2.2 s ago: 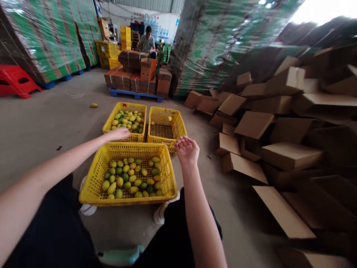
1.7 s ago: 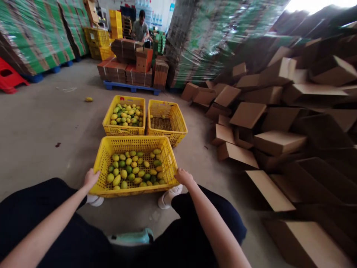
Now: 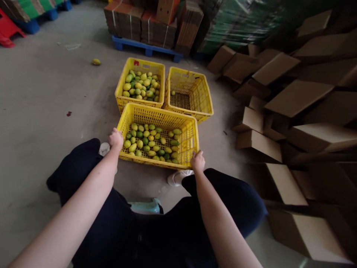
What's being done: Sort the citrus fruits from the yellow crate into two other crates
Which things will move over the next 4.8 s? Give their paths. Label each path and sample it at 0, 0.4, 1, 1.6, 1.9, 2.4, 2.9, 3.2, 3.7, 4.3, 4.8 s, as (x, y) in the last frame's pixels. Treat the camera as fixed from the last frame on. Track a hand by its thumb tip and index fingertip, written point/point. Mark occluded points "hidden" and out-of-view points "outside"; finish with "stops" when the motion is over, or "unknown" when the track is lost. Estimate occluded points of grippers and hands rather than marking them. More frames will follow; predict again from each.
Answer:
large pale yellow lemon: hidden hidden hidden (131, 149) (134, 145) (131, 113) (95, 120) (79, 127) (113, 121) (155, 120) (168, 108)
round golden yellow lemon: hidden hidden hidden hidden hidden hidden hidden hidden hidden (196, 127) (185, 117)
left hand: (120, 132)/(116, 132) (119, 134)/(114, 134) (134, 154)/(134, 151) (132, 153)/(136, 148) (137, 148)/(138, 144) (127, 108)/(137, 112) (89, 114)/(96, 106) (75, 120)/(78, 112) (107, 114)/(112, 110) (156, 111)/(160, 108) (170, 98)/(171, 97)
right hand: (195, 153)/(196, 153) (194, 153)/(195, 155) (161, 158)/(160, 160) (166, 157)/(165, 160) (166, 156)/(165, 158) (166, 156)/(165, 159) (158, 156)/(160, 155) (152, 143)/(152, 138) unknown

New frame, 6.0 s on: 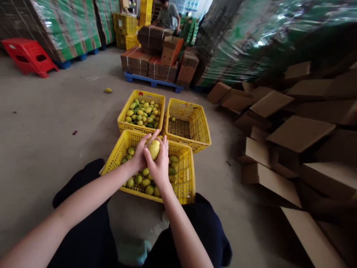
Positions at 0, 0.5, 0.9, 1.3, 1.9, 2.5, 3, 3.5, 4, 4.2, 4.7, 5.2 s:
large pale yellow lemon: (154, 149) (167, 148) (172, 150) (171, 151) (167, 150) (170, 169) (181, 177) (185, 175) (184, 176) (179, 171) (173, 156) (171, 150)
round golden yellow lemon: (161, 146) (151, 142) (152, 146) (149, 141) (151, 143) (138, 142) (138, 158) (157, 190) (154, 186) (147, 154) (152, 145) (152, 141)
left hand: (152, 136)/(161, 131) (151, 135)/(155, 129) (151, 138)/(156, 132) (146, 134)/(153, 125) (149, 136)/(155, 126) (140, 138)/(149, 134) (140, 150)/(150, 148) (156, 196)/(164, 188) (157, 182)/(164, 181) (150, 144)/(155, 144) (148, 132)/(155, 125) (151, 132)/(157, 123)
right hand: (144, 150)/(154, 137) (162, 145)/(168, 141) (179, 143)/(177, 139) (181, 147)/(177, 138) (180, 146)/(174, 138) (177, 162)/(172, 157) (187, 172)/(183, 165) (191, 172)/(188, 164) (191, 168)/(189, 162) (187, 159)/(182, 158) (181, 147)/(181, 142) (185, 142)/(179, 142)

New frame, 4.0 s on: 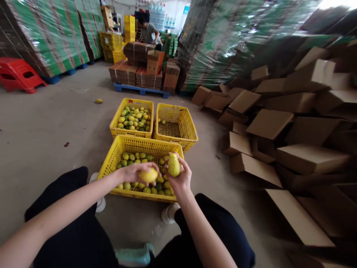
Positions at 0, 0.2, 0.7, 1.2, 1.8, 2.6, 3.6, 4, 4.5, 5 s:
large pale yellow lemon: (173, 165) (168, 160) (162, 148) (161, 144) (159, 147) (161, 144) (160, 146) (162, 146) (185, 146) (147, 169)
round golden yellow lemon: (148, 175) (139, 150) (142, 141) (142, 138) (142, 139) (140, 139) (140, 140) (134, 137) (148, 204) (132, 216)
left hand: (150, 171)/(156, 170) (141, 141)/(146, 140) (138, 130)/(144, 123) (141, 130)/(146, 122) (140, 131)/(143, 124) (136, 126)/(140, 126) (136, 131)/(140, 125) (131, 129)/(135, 122) (157, 201)/(156, 206) (144, 216)/(141, 216)
right hand: (178, 156)/(176, 152) (174, 150)/(170, 149) (168, 140)/(167, 136) (171, 136)/(166, 135) (163, 138)/(162, 135) (168, 137)/(165, 133) (166, 143)/(167, 140) (167, 142)/(168, 139) (190, 144)/(188, 137) (147, 147)/(146, 148)

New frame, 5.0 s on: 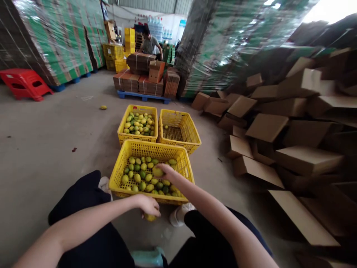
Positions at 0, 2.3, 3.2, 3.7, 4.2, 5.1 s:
large pale yellow lemon: (158, 172) (175, 126) (175, 126) (175, 126) (175, 126) hidden
round golden yellow lemon: (150, 216) (176, 127) (176, 127) (176, 127) (176, 127) hidden
yellowish-green citrus fruit: hidden hidden (171, 133) (183, 151) (188, 148) (171, 146)
left hand: (158, 217)/(155, 218) (146, 180)/(148, 177) (173, 133)/(171, 129) (150, 165)/(148, 161) (140, 177)/(138, 171) (158, 154)/(152, 140)
right hand: (157, 151)/(156, 153) (185, 146)/(190, 145) (180, 133)/(174, 136) (182, 141)/(182, 144) (188, 142)/(186, 142) (167, 151)/(170, 141)

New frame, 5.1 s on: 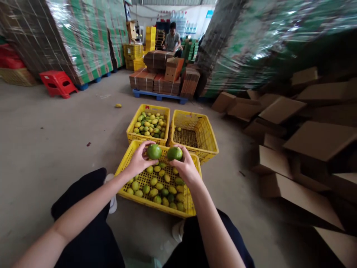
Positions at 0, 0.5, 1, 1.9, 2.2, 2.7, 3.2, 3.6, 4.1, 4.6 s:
yellowish-green citrus fruit: (175, 154) (175, 148) (176, 147) (176, 150) (176, 150) (175, 154) (174, 153) (177, 154) stops
glossy green citrus fruit: (154, 152) (159, 143) (159, 143) (163, 144) (162, 142) (149, 149) (154, 147) (157, 151) (158, 151) (159, 149)
left hand: (160, 161)/(155, 144) (159, 150)/(163, 136) (163, 153)/(162, 135) (162, 142)/(166, 143) (161, 153)/(162, 132) (149, 137)/(151, 140) (151, 139)/(156, 138) (157, 142)/(159, 141) (155, 142)/(158, 135) (158, 144)/(160, 136)
right hand: (169, 159)/(175, 147) (169, 155)/(176, 141) (171, 152)/(177, 139) (180, 141)/(172, 151) (179, 149)/(177, 142) (178, 144)/(176, 147) (177, 145)/(171, 140) (182, 145)/(181, 143) stops

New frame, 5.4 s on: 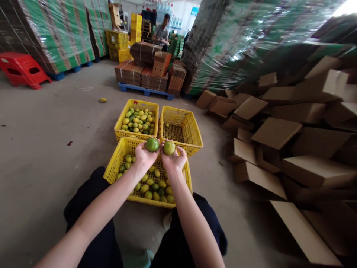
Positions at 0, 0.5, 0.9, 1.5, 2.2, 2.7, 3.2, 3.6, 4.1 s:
yellowish-green citrus fruit: (169, 147) (172, 142) (175, 141) (172, 144) (171, 151) (170, 155) (172, 158) (173, 160) (163, 151)
glossy green citrus fruit: (152, 144) (157, 138) (157, 137) (152, 136) (151, 146) (148, 149) (148, 152) (150, 153) (146, 146)
left hand: (148, 142)/(152, 135) (153, 137)/(156, 132) (153, 134)/(158, 133) (148, 133)/(154, 126) (149, 134)/(148, 137) (149, 137)/(147, 140) (152, 138)/(148, 144) (154, 139)/(149, 145) (145, 141)/(147, 138)
right hand: (176, 146)/(174, 140) (178, 138)/(174, 139) (184, 138)/(173, 140) (179, 138)/(175, 134) (175, 139)/(173, 141) (171, 142)/(171, 147) (173, 144)/(173, 153) (174, 145)/(173, 154) (166, 145)/(164, 143)

